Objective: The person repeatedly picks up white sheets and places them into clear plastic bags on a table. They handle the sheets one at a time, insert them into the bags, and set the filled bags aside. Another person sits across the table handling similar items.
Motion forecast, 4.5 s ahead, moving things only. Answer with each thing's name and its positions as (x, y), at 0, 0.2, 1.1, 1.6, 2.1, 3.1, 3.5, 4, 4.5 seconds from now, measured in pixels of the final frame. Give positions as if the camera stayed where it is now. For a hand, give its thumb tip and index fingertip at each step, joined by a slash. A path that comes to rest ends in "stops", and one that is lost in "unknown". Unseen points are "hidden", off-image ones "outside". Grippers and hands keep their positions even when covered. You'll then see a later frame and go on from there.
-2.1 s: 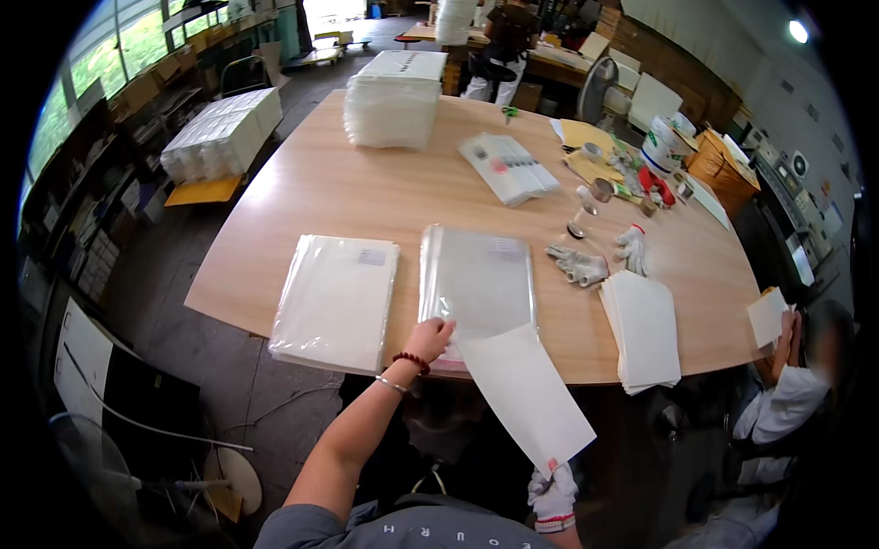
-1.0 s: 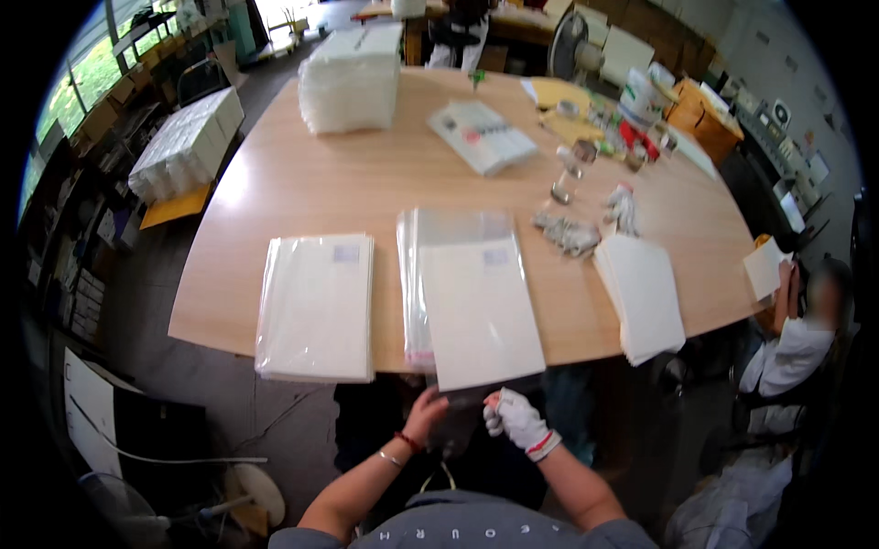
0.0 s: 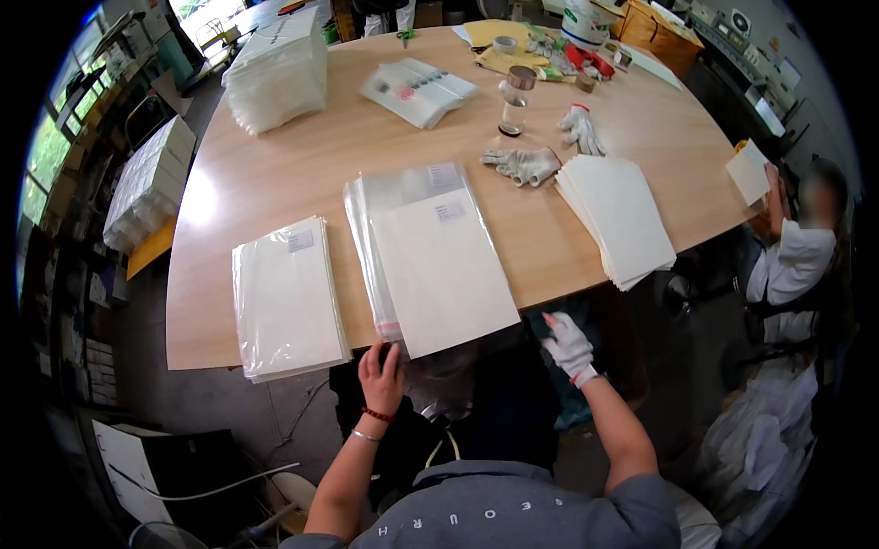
white sheet: (444, 272) (445, 272) (344, 288) (289, 295) stops
clear plastic bag: (445, 277) (445, 276) (344, 288) (289, 295) stops
white sheet: (622, 218) (622, 218) (622, 218) (622, 218) (622, 218) (626, 215) (619, 230) (507, 332) (495, 338)
clear plastic bag: (409, 185) (409, 185) (409, 185) (409, 185) (409, 185) (409, 185) (432, 245) (428, 235) (440, 246)
left hand: (399, 368)/(394, 349) (417, 368)/(412, 364) (298, 366)/(299, 364) (300, 342)/(285, 318) (303, 338)/(283, 312) (403, 313)/(404, 291) (405, 287)/(407, 283) (390, 284)/(386, 284) (481, 312)/(479, 301)
right hand: (545, 337)/(548, 319) (526, 332)/(524, 332) (417, 336)/(418, 337) (361, 355)/(366, 355) (623, 289)/(631, 275) (660, 266)/(651, 266) (661, 286)/(654, 279) (570, 378)/(563, 374) (553, 394)/(546, 390)

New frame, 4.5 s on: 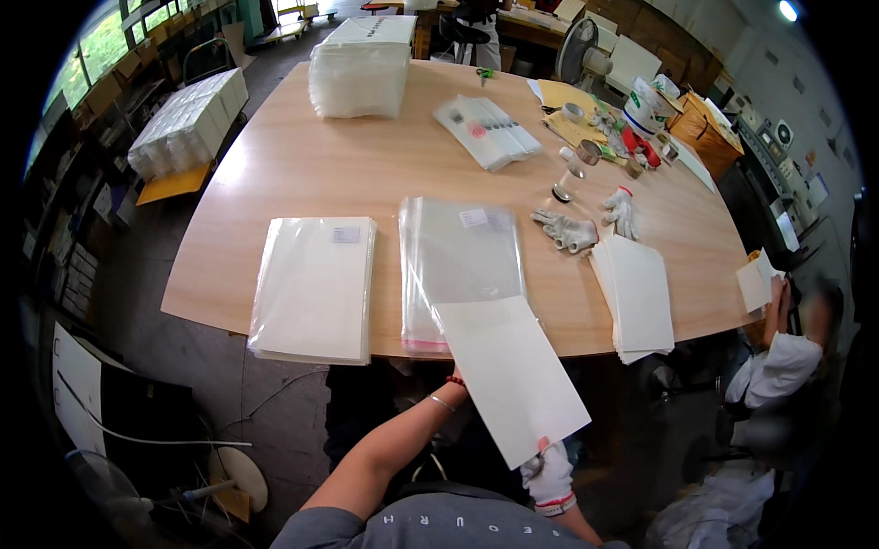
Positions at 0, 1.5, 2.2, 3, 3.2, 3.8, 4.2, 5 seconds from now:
white sheet: (512, 377) (483, 307) (478, 305) (313, 282) stops
clear plastic bag: (471, 281) (482, 311) (477, 305) (313, 282) stops
white sheet: (639, 294) (639, 294) (639, 294) (639, 294) (639, 294) (639, 294) (645, 296) (519, 401)
left hand: (493, 352)/(493, 341) (402, 380)/(405, 367) (416, 361)/(407, 362) (254, 336)/(247, 316) (292, 329)/(285, 300) (300, 329)/(287, 300) (416, 334)/(424, 313) (436, 304)/(439, 301)
right hand: (546, 439)/(541, 434) (573, 422)/(572, 415) (531, 357)/(537, 363) (352, 338)/(362, 344) (355, 343)/(365, 348) (618, 355)/(631, 345) (623, 349)/(632, 349) (576, 433)/(565, 423)

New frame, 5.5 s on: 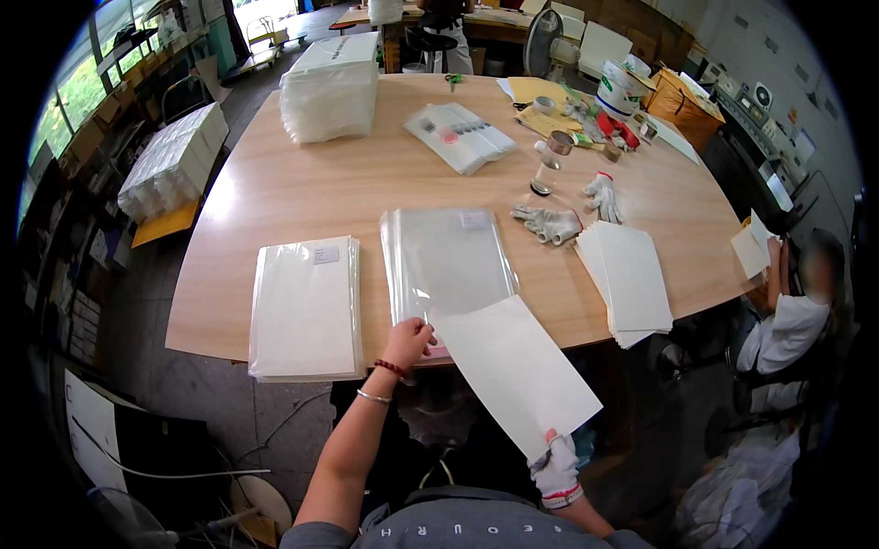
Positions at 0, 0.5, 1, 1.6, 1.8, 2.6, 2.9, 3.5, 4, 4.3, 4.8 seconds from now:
white sheet: (518, 373) (494, 362) (472, 304) (468, 308) (469, 307) (461, 309) (464, 313) (304, 306) stops
clear plastic bag: (450, 274) (468, 308) (472, 310) (467, 313) (468, 312) (461, 309) (464, 313) (304, 306) stops
left hand: (430, 327)/(430, 335) (487, 388)/(487, 376) (439, 388)/(442, 380) (415, 384)/(433, 386) (411, 384)/(430, 394) (412, 372)/(402, 375) (419, 375)/(418, 375) (273, 359)/(260, 334) (298, 346)/(282, 323) (306, 340)/(287, 312) (434, 338)/(436, 324)
right hand: (558, 427)/(550, 430) (515, 424)/(511, 426) (488, 389)/(483, 392) (558, 343)/(558, 348) (620, 376)/(621, 382) (522, 353)/(531, 357) (522, 364)/(520, 369) (346, 363)/(355, 367) (606, 330)/(613, 325) (615, 333)/(626, 328) (659, 307)/(656, 317)

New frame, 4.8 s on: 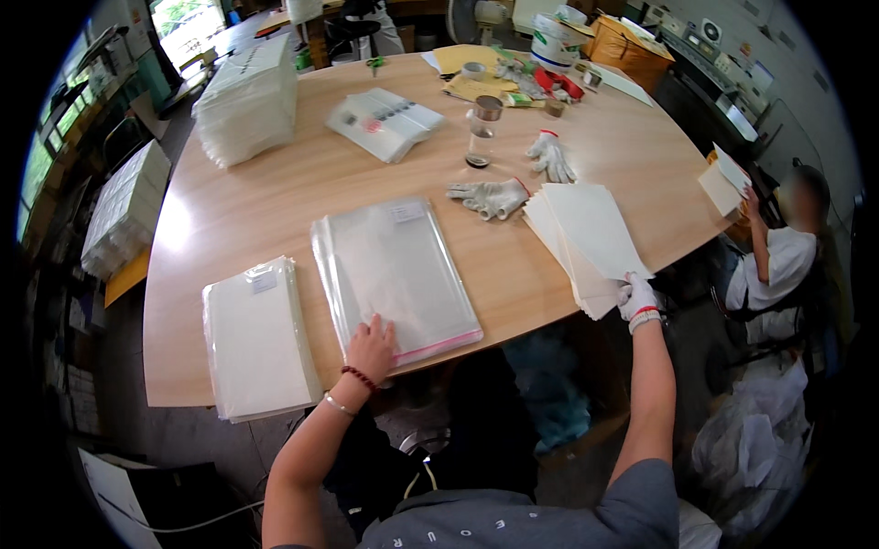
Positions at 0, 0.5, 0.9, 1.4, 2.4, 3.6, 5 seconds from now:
white sheet: (595, 236) (473, 402) (472, 376) (455, 365) (418, 304) (410, 309) (257, 339)
clear plastic bag: (398, 283) (396, 281) (392, 275) (412, 288) (418, 310) (410, 309) (257, 339)
left hand: (389, 346)/(388, 330) (377, 319)/(380, 314) (371, 329)/(376, 337) (459, 376)/(458, 367) (383, 395)/(395, 397) (365, 384)/(361, 391) (274, 383)/(253, 362)
right hand: (630, 267)/(629, 277) (556, 412)/(543, 411) (534, 421)/(522, 424) (505, 421)/(497, 420) (392, 410)/(394, 405) (486, 342)/(497, 348) (576, 299)/(584, 289)

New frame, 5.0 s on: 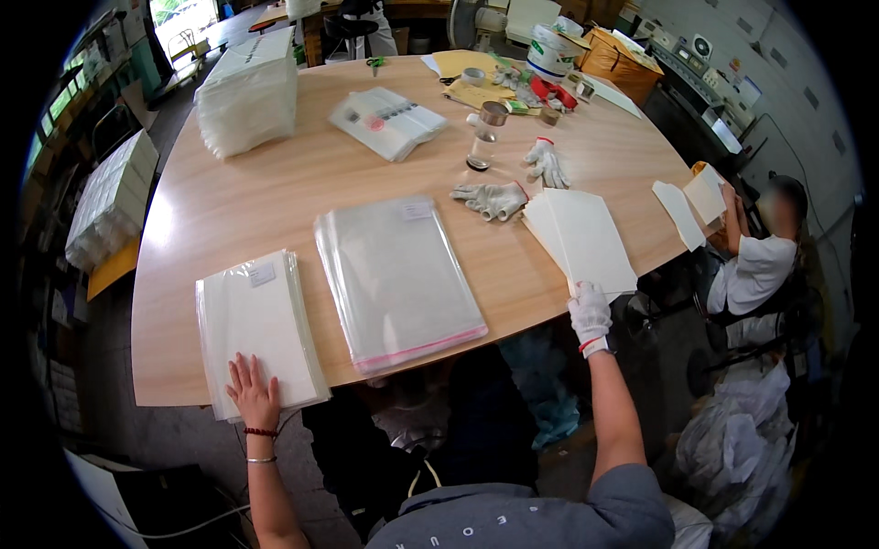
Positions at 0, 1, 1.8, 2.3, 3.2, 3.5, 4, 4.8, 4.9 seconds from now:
white sheet: (585, 244) (603, 242) (483, 368) (454, 350) (422, 301) (420, 303) (421, 303) (361, 324) (342, 322)
clear plastic bag: (401, 283) (400, 280) (397, 271) (423, 302) (422, 306) (420, 308) (418, 307) (361, 324) (342, 322)
left hand: (272, 380)/(250, 358) (382, 321)/(384, 318) (384, 330)/(386, 335) (455, 384)/(455, 376) (385, 393)/(402, 394) (380, 392)/(399, 398) (395, 395)/(389, 393) (323, 404)/(319, 399) (300, 404)/(297, 401)
right hand: (572, 297)/(580, 287) (631, 285)/(627, 282) (536, 412)/(527, 406) (498, 405)/(489, 400) (401, 408)/(402, 403) (610, 319)/(607, 321) (501, 355)/(500, 353) (432, 369)/(426, 357) (411, 368)/(405, 356)

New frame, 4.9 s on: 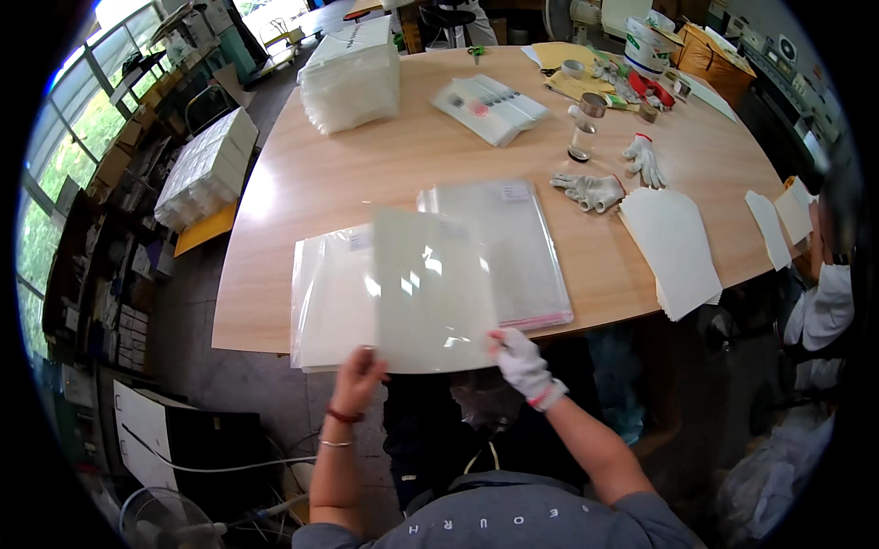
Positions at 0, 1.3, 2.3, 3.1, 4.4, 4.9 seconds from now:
white sheet: (434, 291) (347, 293) stops
clear plastic bag: (434, 291) (347, 293) stops
white sheet: (673, 248) (673, 248) (558, 362) (567, 352) (518, 288) (514, 282)
clear plastic bag: (512, 251) (512, 251) (494, 254) (490, 250) (518, 292) (512, 288)
left hand: (378, 363)/(375, 360) (414, 321)/(411, 295) (461, 288)/(460, 281) (480, 320)/(478, 324) (530, 374)/(529, 365) (476, 371)/(488, 367)
right hand: (492, 345)/(489, 333) (712, 314)/(701, 311) (621, 405)/(612, 393) (617, 403)/(612, 387) (549, 355)/(544, 352) (500, 375)/(501, 372)

